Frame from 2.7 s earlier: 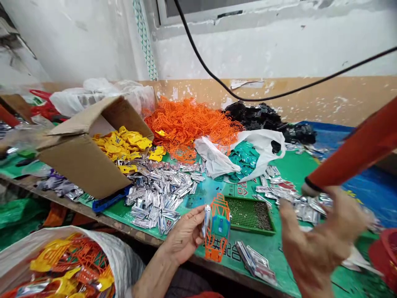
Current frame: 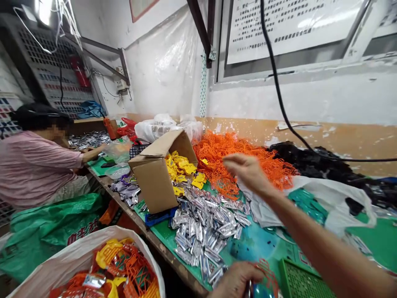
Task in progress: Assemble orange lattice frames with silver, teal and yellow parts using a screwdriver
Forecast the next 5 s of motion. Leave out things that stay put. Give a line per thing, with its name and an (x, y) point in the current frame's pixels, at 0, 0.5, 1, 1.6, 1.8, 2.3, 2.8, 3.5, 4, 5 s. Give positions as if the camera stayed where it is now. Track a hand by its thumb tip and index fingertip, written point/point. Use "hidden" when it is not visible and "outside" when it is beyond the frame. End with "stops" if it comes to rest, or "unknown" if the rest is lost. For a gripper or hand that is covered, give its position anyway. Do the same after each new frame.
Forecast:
orange lattice frame with teal and silver parts: (262, 285) hidden hidden outside outside outside outside outside outside outside
yellow plastic hood part: (199, 180) (198, 180) (214, 181) outside outside outside outside outside outside outside

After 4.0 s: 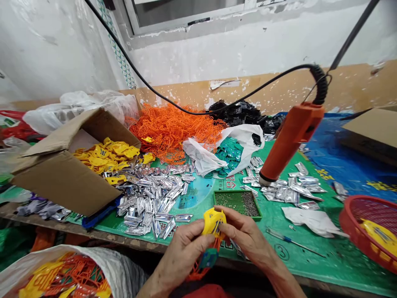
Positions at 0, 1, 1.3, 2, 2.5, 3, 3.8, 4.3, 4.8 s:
orange electric screwdriver: (290, 143) (290, 143) (314, 136) (250, 162) (248, 166) (247, 167) (266, 169) (264, 169) (266, 175)
left hand: (215, 235)/(223, 237) (211, 225)/(215, 231) (213, 227)/(215, 232) (212, 225)/(215, 231) (214, 226)/(217, 232) (214, 225)/(217, 231) (215, 223)/(216, 231) (215, 223)/(218, 231) (216, 226)/(219, 231)
right hand: (218, 223)/(209, 209) (293, 190)/(303, 178) (302, 135)/(311, 126) (226, 175)/(231, 173) (226, 177)/(230, 177) (224, 179)/(228, 178) (230, 190)/(239, 162) (225, 192)/(234, 164) (223, 196)/(234, 169)

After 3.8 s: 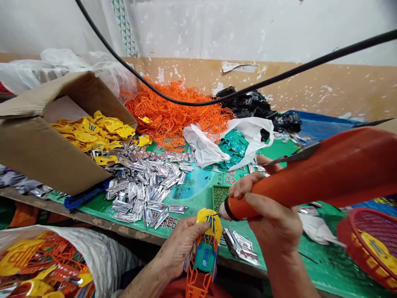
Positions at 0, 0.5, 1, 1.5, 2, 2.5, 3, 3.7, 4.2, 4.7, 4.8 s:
orange lattice frame with teal and silver parts: (203, 260) (204, 260) (203, 260) (203, 259) (203, 252) (202, 253) (202, 253) (203, 249) stops
yellow plastic hood part: (210, 223) (210, 223) (209, 224) (209, 222) (207, 217) (207, 218) (206, 217) (204, 214) stops
orange electric screwdriver: (313, 176) (305, 175) (303, 183) (313, 184) (277, 167) (274, 168) (272, 168) (314, 186) (303, 188) (306, 190) (306, 191)
left hand: (214, 221)/(214, 229) (215, 222)/(216, 230) (215, 225)/(217, 230) (212, 221)/(213, 229) (211, 216)/(210, 224) (210, 217)/(209, 224) (210, 217)/(209, 223) (208, 214)/(207, 220) stops
right hand: (246, 193)/(260, 160) (237, 194)/(251, 161) (233, 198)/(250, 167) (243, 198)/(258, 169) (240, 173)/(245, 176) (238, 174)/(243, 174) (236, 173)/(244, 175) (250, 201)/(263, 175) (237, 202)/(253, 169) (235, 205)/(251, 174) (235, 205)/(251, 174)

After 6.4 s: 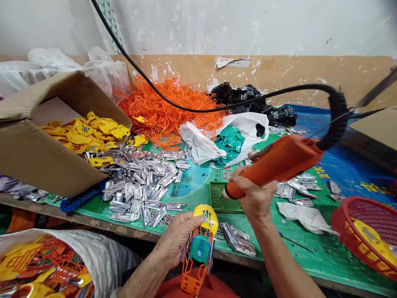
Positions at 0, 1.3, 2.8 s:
orange electric screwdriver: (273, 165) (310, 162) (287, 188)
right hand: (234, 174)/(239, 176) (250, 176)/(263, 159) (217, 205)/(228, 186)

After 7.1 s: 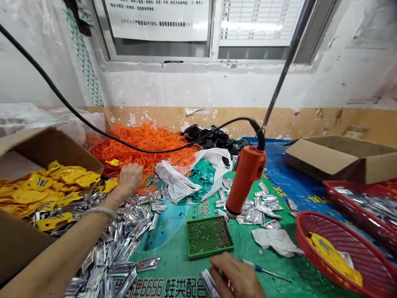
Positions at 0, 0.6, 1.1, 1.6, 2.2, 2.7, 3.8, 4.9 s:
orange lattice frame: hidden (173, 246) (173, 267) (164, 260) (152, 270) (161, 271) (163, 273) (165, 271)
teal plastic canopy part: hidden hidden (204, 190) (183, 246) (179, 260) (177, 268) stops
left hand: (143, 174)/(143, 174) (178, 242)/(177, 224) (164, 241)/(171, 239) (170, 246)/(166, 239) (142, 249)/(164, 250) (157, 251)/(168, 248) (173, 262)/(178, 256) (172, 259)/(180, 256)
right hand: (216, 269)/(208, 268) (207, 211)/(207, 208) (200, 192)/(203, 187) (181, 254)/(181, 230) (174, 270)/(176, 242) (180, 273)/(174, 241) (179, 276)/(179, 270) (182, 276)/(173, 254)

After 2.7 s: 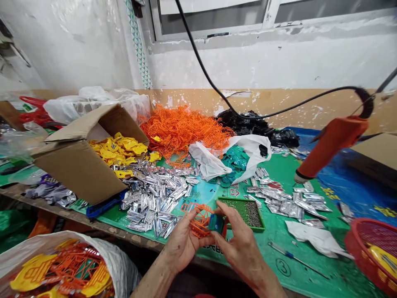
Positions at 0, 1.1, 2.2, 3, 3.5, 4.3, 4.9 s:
orange lattice frame: (202, 222) (202, 225) (205, 223) (206, 226) (207, 226) (209, 230) (207, 227)
left hand: (199, 208)/(207, 208) (212, 218)/(214, 217) (211, 216)/(217, 217) (213, 225)/(217, 218) (219, 229)/(219, 219) (212, 219)/(217, 219) (221, 233)/(220, 220)
right hand: (217, 228)/(215, 203) (215, 230)/(215, 226) (218, 231)/(213, 212) (220, 235)/(217, 213) (219, 234)/(217, 217) (218, 236)/(218, 221) (218, 237)/(215, 226)

